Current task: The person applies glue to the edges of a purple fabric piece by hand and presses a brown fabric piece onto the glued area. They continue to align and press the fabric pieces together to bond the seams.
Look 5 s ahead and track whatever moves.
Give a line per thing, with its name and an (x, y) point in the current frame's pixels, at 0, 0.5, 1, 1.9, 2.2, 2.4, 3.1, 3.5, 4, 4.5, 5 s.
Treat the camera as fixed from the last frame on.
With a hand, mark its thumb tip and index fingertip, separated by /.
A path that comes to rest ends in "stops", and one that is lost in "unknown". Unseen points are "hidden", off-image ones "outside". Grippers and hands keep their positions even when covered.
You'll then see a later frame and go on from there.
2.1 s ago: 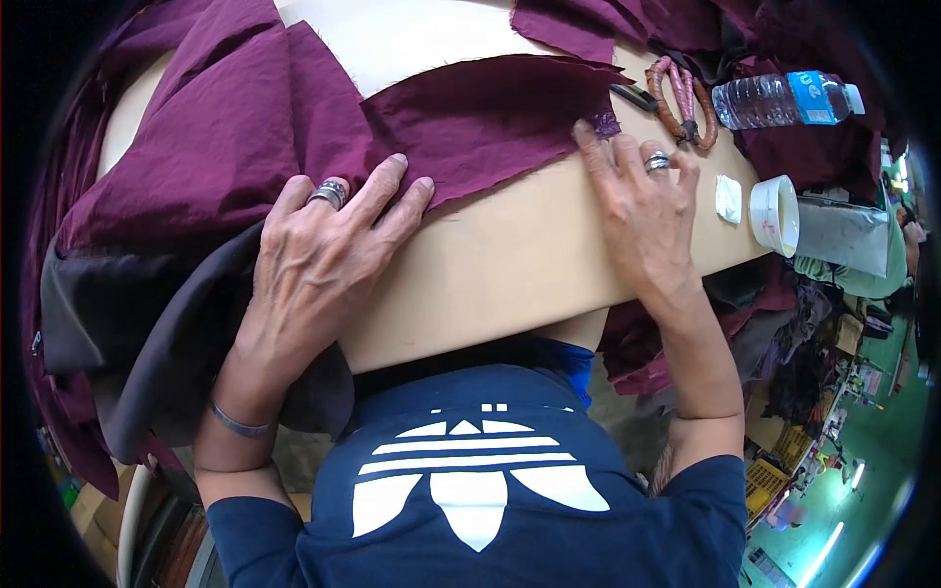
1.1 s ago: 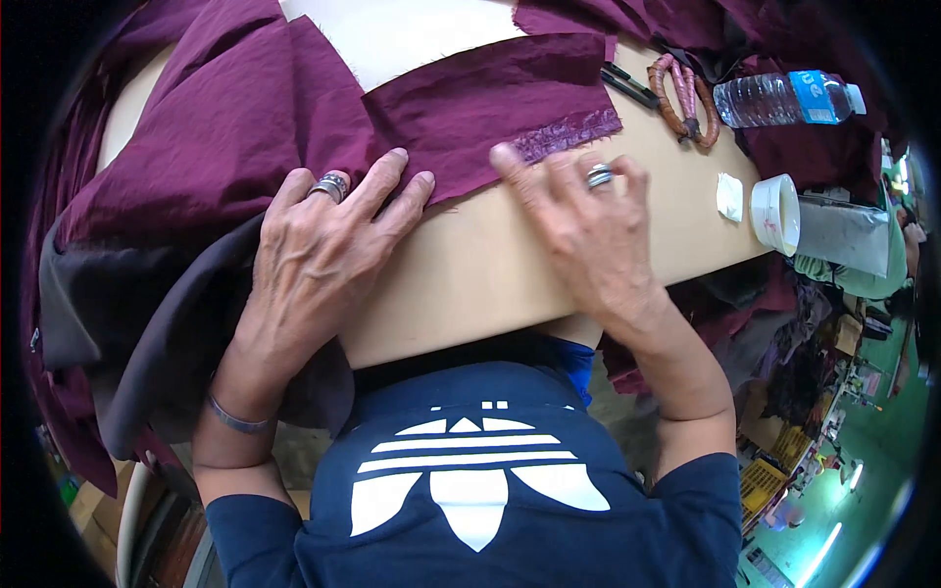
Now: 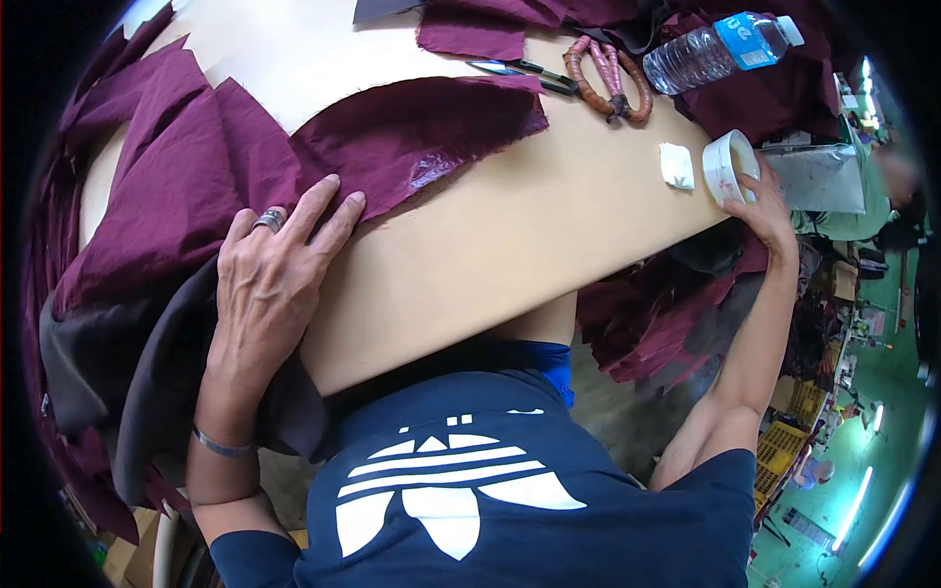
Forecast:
purple and brown fabric garment piece: (213, 198) (228, 207) (229, 208) (231, 235) (232, 239) (234, 239) (232, 240) (229, 243) (224, 240) (219, 240) (217, 257)
left hand: (290, 247)/(353, 193) (301, 246)/(342, 201) (306, 249)/(339, 207) (301, 291)/(306, 269) (302, 300)/(304, 288) (302, 299)/(303, 287) (307, 298)/(305, 287) (305, 297)/(304, 283) (295, 302)/(298, 289) (293, 298)/(290, 276) (344, 321)/(343, 281)
right hand: (727, 207)/(737, 173) (704, 213)/(704, 185) (459, 221)/(415, 176) (430, 237)/(367, 203) (404, 260)/(356, 212) (379, 280)/(337, 234) (384, 254)/(353, 228) (373, 267)/(330, 243) (439, 223)/(409, 194) (533, 165)/(481, 131) (166, 98)/(145, 37)

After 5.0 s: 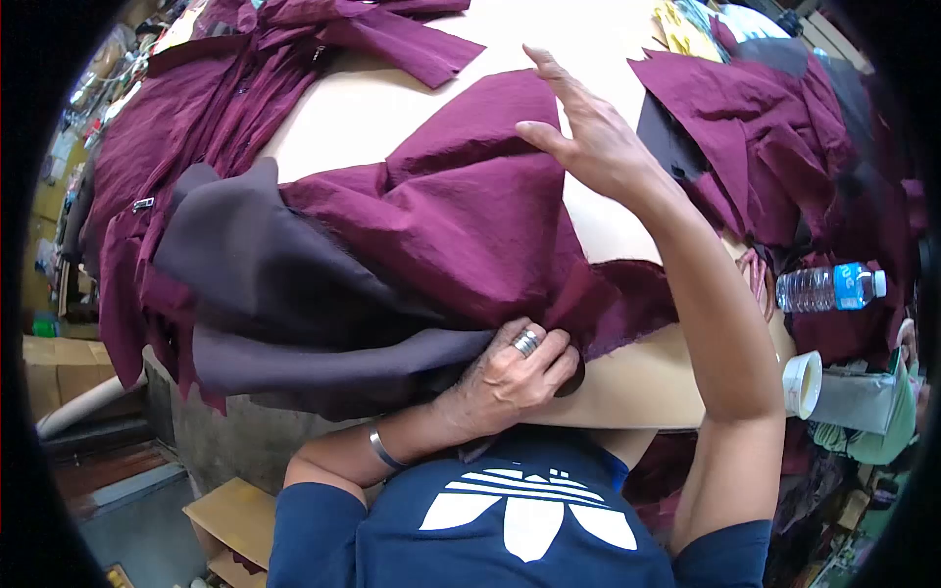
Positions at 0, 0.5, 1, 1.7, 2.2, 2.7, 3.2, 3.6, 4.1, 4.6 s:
purple and brown fabric garment piece: (426, 250) (479, 188) (421, 175) (356, 155) (533, 193) (533, 193) (533, 193) (533, 193) (402, 177) (434, 196)
left hand: (549, 374)/(570, 348) (542, 323)/(559, 311) (263, 122)/(269, 123) (527, 142)/(542, 115) outside (525, 170)/(564, 100) (510, 171)/(540, 109) (562, 142)/(576, 104) (508, 163)/(503, 142) (497, 251)/(496, 246)
right hand: (529, 122)/(534, 50) (760, 101)/(769, 60) (632, 339)/(642, 273) (685, 251)/(687, 223) (416, 357)/(330, 351) (484, 318)/(429, 283) (376, 414)/(335, 386) (673, 325)/(704, 267) (580, 431)/(576, 383) (692, 352)/(706, 318)

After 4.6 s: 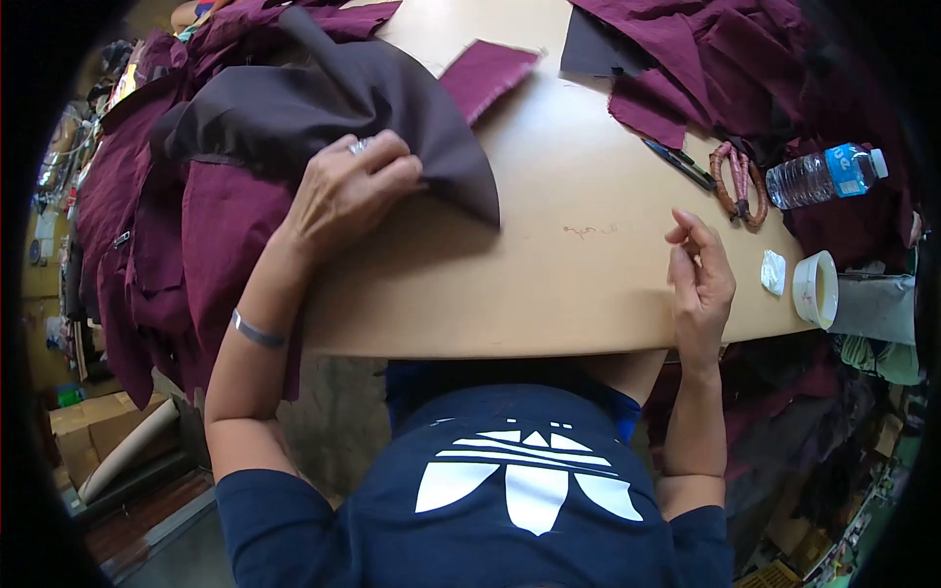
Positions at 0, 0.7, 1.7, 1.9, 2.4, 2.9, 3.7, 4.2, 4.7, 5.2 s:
purple and brown fabric garment piece: (301, 140) (313, 149) (342, 197) (388, 215) (234, 169) (366, 62) (439, 57) (455, 47) (463, 54) (460, 43)
left hand: (411, 182)/(405, 176) (356, 185)/(350, 184) (466, 183)/(467, 168) (358, 101)/(358, 97) (180, 238)/(183, 222) (459, 38)/(485, 16) (506, 110)/(505, 95) (517, 90)/(509, 74) (499, 102)/(507, 101) (484, 86)/(503, 82)
right hand: (669, 254)/(676, 212) (532, 95)/(508, 44) (714, 196)/(729, 158) (729, 128)/(752, 90) (331, 163)/(245, 73) (570, 188)/(596, 136) (532, 52)/(549, 5) (596, 56)/(603, 14) (617, 40)/(624, 5) (594, 63)/(607, 13)

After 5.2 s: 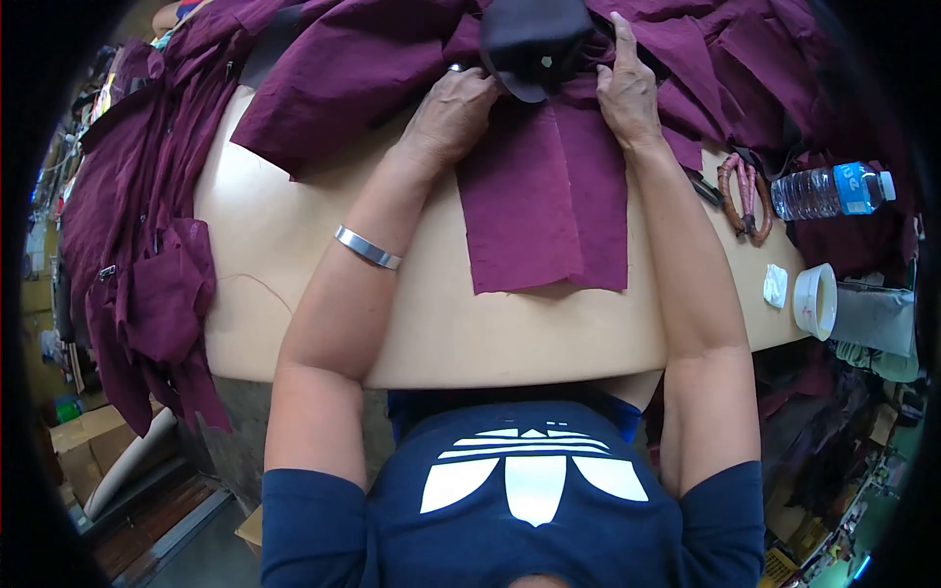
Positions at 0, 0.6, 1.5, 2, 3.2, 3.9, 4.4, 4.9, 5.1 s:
purple and brown fabric garment piece: (463, 51) (488, 111) (496, 116) (503, 129) (503, 129) (506, 130) (505, 144) stops
left hand: (485, 94)/(504, 89) (537, 205)/(554, 178) (548, 254)/(567, 233) (537, 264)/(580, 242) (535, 242)/(575, 217) (542, 224)/(579, 202) (546, 223)/(574, 205) (537, 227)/(571, 202) (540, 236)/(576, 221)
right hand: (601, 68)/(617, 16) (617, 149)/(640, 89) (626, 176)/(661, 113) (645, 234)/(682, 176) (639, 200)/(658, 134) (642, 206)/(657, 140) (642, 246)/(664, 173) (640, 190)/(659, 126) (639, 190)/(655, 128)

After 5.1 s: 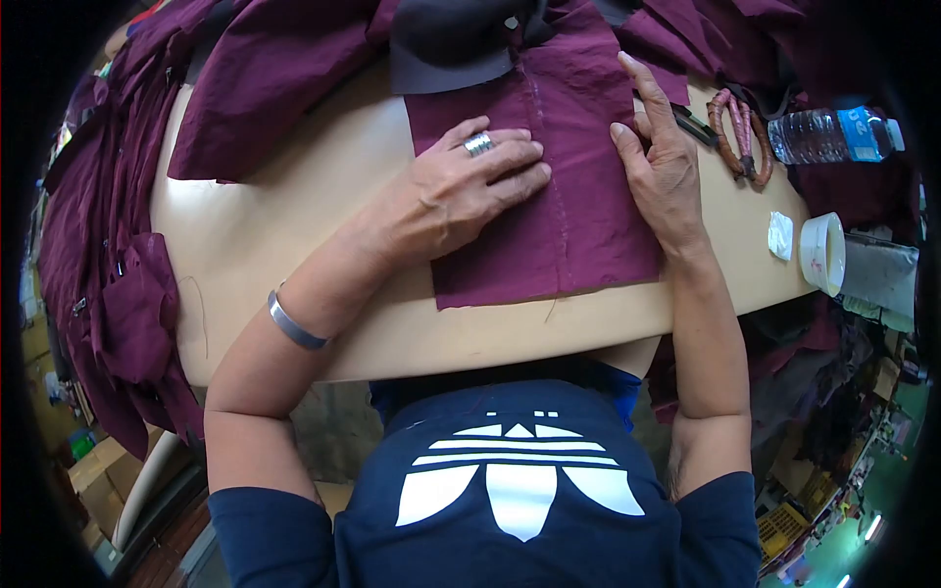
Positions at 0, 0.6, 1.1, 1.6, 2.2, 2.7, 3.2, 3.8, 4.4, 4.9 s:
purple and brown fabric garment piece: (448, 96) (450, 88) (453, 89) (454, 66) (455, 67) (457, 60) (448, 50) (478, 111) (485, 104) (492, 111)
left hand: (500, 190)/(541, 170) (490, 152)/(530, 125) (497, 156)/(540, 131) (495, 114)/(527, 91) (494, 111)/(531, 91) (492, 105)/(532, 85) (490, 102)/(528, 75) (502, 22)/(517, 13) (496, 10)/(499, 7) (529, 42)/(507, 9)
right hand: (616, 129)/(627, 54) (615, 93)/(626, 26) (611, 95)/(617, 30) (614, 79)/(624, 17) (610, 78)/(608, 14) (614, 74)/(618, 13) (616, 54)/outside (552, 115)/(527, 83) (537, 107)/(519, 75) (558, 128)/(527, 92)

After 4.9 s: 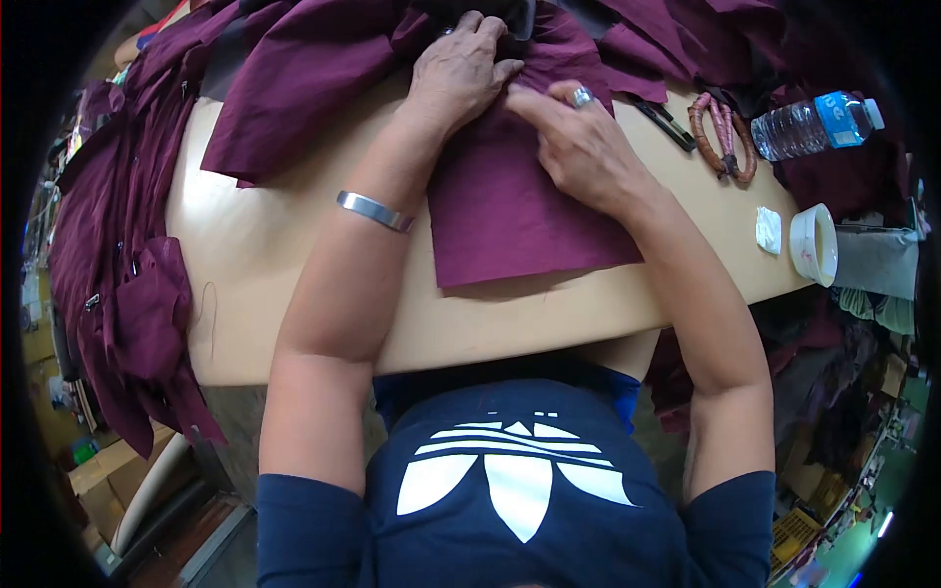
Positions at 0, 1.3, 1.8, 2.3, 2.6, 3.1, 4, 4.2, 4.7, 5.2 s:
purple and brown fabric garment piece: (485, 125) (491, 123) (468, 119) (478, 116) (467, 119) (482, 110) (480, 118) stops
left hand: (518, 60)/(497, 31) (506, 57)/(502, 36) (523, 99)/(500, 32) (521, 99)/(500, 32) (514, 79)/(497, 32) (493, 49)/(499, 36) (494, 48)/(498, 36) (487, 46)/(491, 37) stops
right hand: (545, 138)/(514, 106) (527, 270)/(500, 241) (790, 235)/(818, 203) (803, 261)/(822, 245) (807, 275)/(825, 270) (545, 88)/(516, 65) (548, 134)/(517, 123) (550, 163)/(516, 146) (563, 216)/(522, 185) (559, 301)/(540, 264)

